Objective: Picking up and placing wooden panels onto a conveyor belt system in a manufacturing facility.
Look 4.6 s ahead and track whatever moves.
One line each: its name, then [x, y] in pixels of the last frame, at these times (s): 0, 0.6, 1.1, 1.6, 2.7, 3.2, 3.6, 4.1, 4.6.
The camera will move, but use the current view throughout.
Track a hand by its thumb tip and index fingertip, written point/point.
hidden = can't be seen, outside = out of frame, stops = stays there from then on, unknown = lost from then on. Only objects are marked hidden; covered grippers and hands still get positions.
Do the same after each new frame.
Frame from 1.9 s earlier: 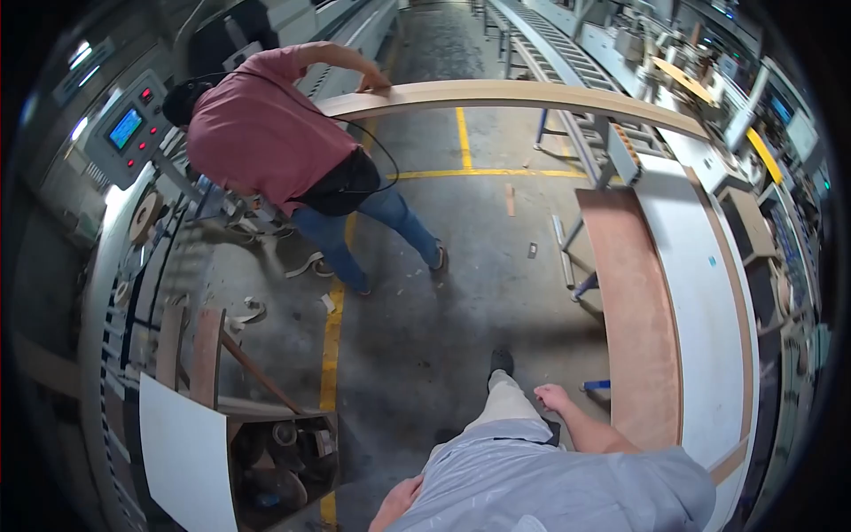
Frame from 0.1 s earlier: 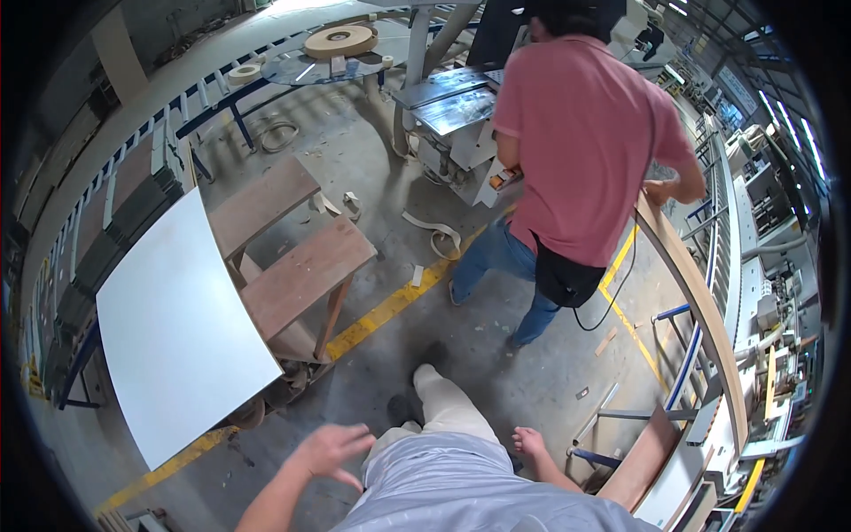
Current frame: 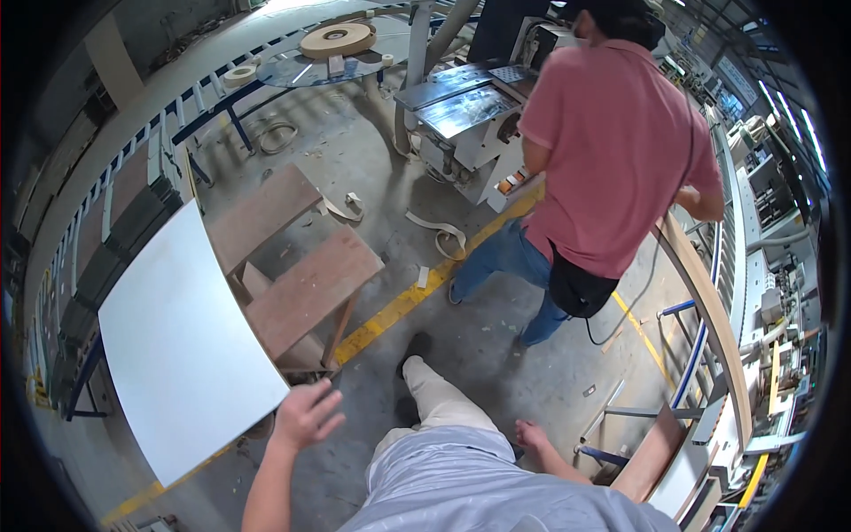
left hand: [342, 419]/[338, 394] [329, 288]/[308, 261] [330, 291]/[309, 261] unknown
right hand: [515, 421]/[514, 424] [381, 257]/[385, 237] [351, 271]/[359, 241] stops

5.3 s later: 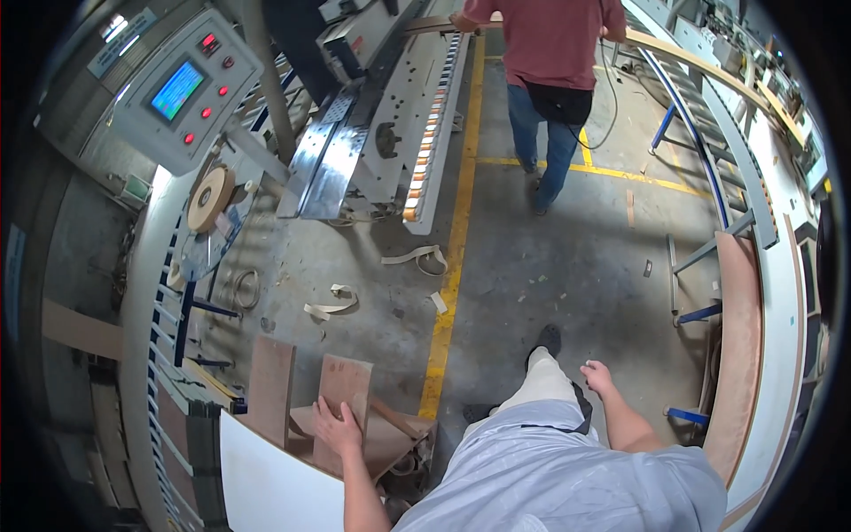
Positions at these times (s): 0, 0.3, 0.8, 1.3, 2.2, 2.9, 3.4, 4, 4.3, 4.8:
left hand: [344, 406]/[320, 399] [334, 406]/[315, 405] [421, 281]/[400, 266] [436, 178]/[410, 166] [336, 173]/[334, 179] [322, 159]/[310, 170] [321, 145]/[313, 151] [331, 138]/[309, 152] [321, 154]/[305, 163] [342, 153]/[336, 150]
right hand: [582, 368]/[588, 360] [600, 359]/[601, 357] [636, 286]/[633, 289] [641, 294]/[640, 299] [613, 172]/[613, 176] [620, 194]/[621, 201] [625, 186]/[625, 193] [633, 241]/[635, 247] [631, 229]/[632, 236] [635, 281]/[634, 286]

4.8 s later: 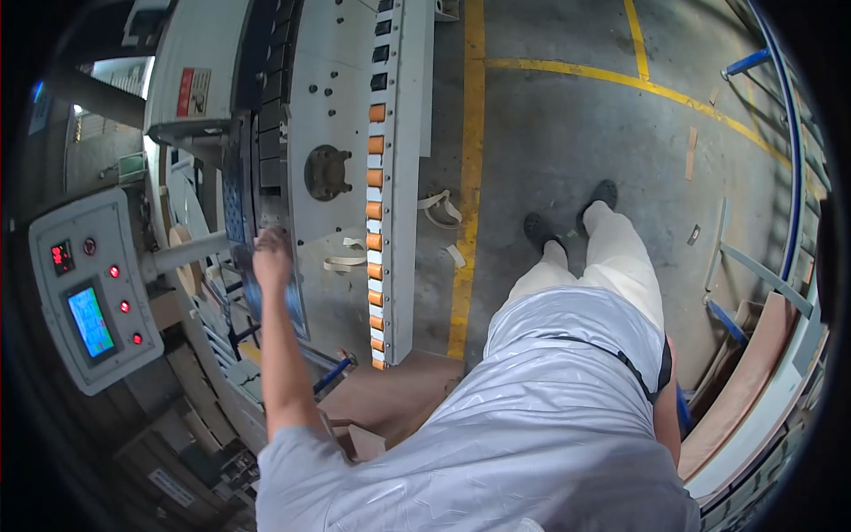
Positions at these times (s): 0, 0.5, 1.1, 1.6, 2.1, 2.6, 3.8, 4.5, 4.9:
left hand: [276, 239]/[268, 229] [371, 171]/[347, 165] [372, 163]/[337, 165] [361, 180]/[326, 184] [386, 182]/[351, 169] [497, 83]/[471, 98] outside unknown
right hand: [661, 329]/[659, 325] [693, 293]/[687, 295] [710, 264]/[703, 267] [722, 252]/[716, 255] [743, 171]/[745, 174] [719, 95]/[721, 99] unknown

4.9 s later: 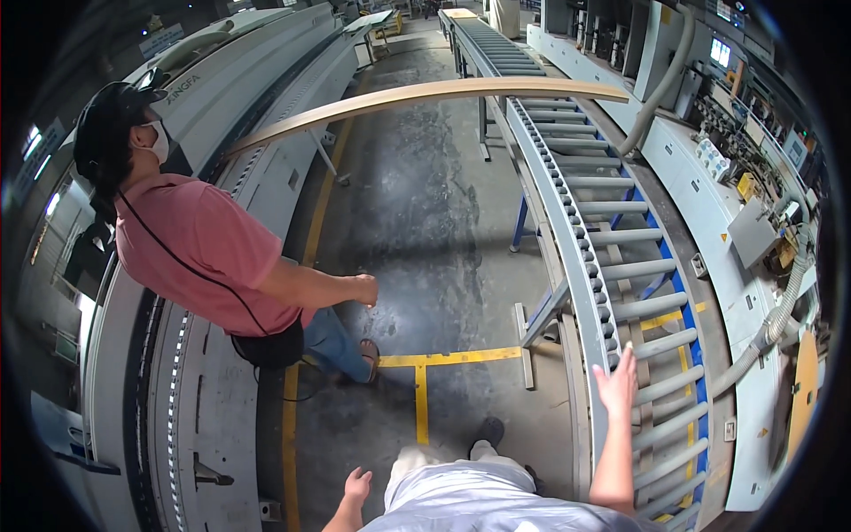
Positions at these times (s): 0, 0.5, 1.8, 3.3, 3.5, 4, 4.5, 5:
left hand: [369, 472]/[359, 467] [398, 436]/[391, 433] [377, 268]/[383, 267] [376, 193]/[388, 187] [372, 181]/[377, 186] [371, 173]/[374, 183] [389, 144]/[396, 142] [407, 119]/[414, 118]
right hand: [600, 371]/[634, 345] [578, 271]/[600, 244] [554, 185]/[565, 161] [539, 161]/[556, 144] [541, 162]/[560, 145] [538, 154]/[559, 141] [516, 118]/[533, 106] [500, 92]/[511, 83]

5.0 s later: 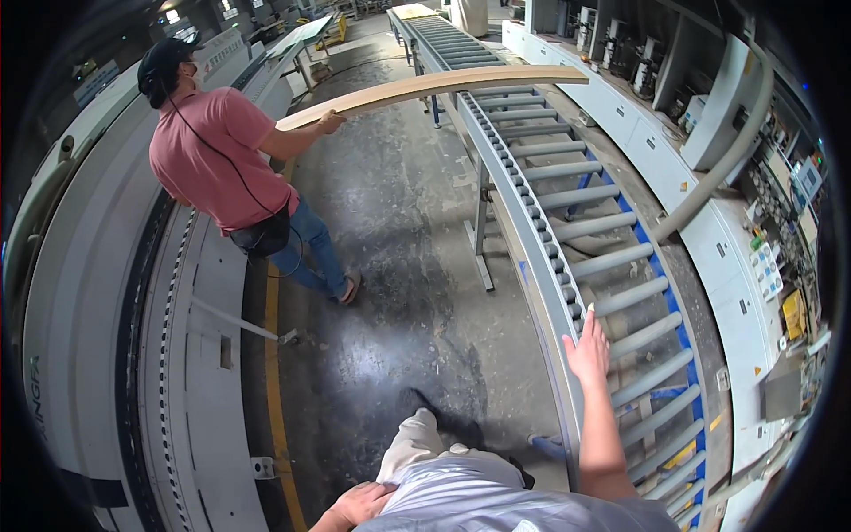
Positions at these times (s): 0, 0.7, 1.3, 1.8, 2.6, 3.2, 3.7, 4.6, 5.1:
left hand: [387, 506]/[397, 491] [357, 382]/[368, 366] [345, 300]/[352, 309] [351, 264]/[357, 268] [359, 220]/[369, 212] [342, 189]/[349, 183] [338, 169]/[342, 177] [331, 175]/[339, 182] [334, 185]/[340, 178]
right hand: [569, 339]/[596, 309] [539, 250]/[565, 224] [522, 213]/[545, 189] [493, 160]/[506, 141] [486, 146]/[497, 126] [483, 139]/[500, 121] [482, 129]/[497, 113] [473, 115]/[486, 101] [474, 113]/[487, 102]

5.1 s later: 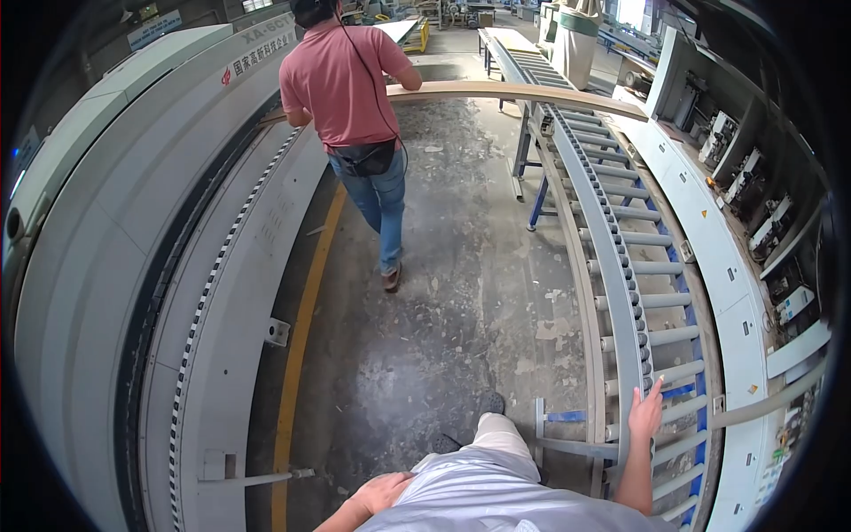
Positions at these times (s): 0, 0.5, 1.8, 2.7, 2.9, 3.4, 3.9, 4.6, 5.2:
left hand: [407, 495]/[417, 478] [407, 495]/[418, 478] [419, 413]/[420, 416] [448, 257]/[450, 258] [438, 217]/[447, 209] [439, 173]/[434, 186] [447, 146]/[454, 146] [452, 111]/[459, 111] [444, 92]/[447, 93]

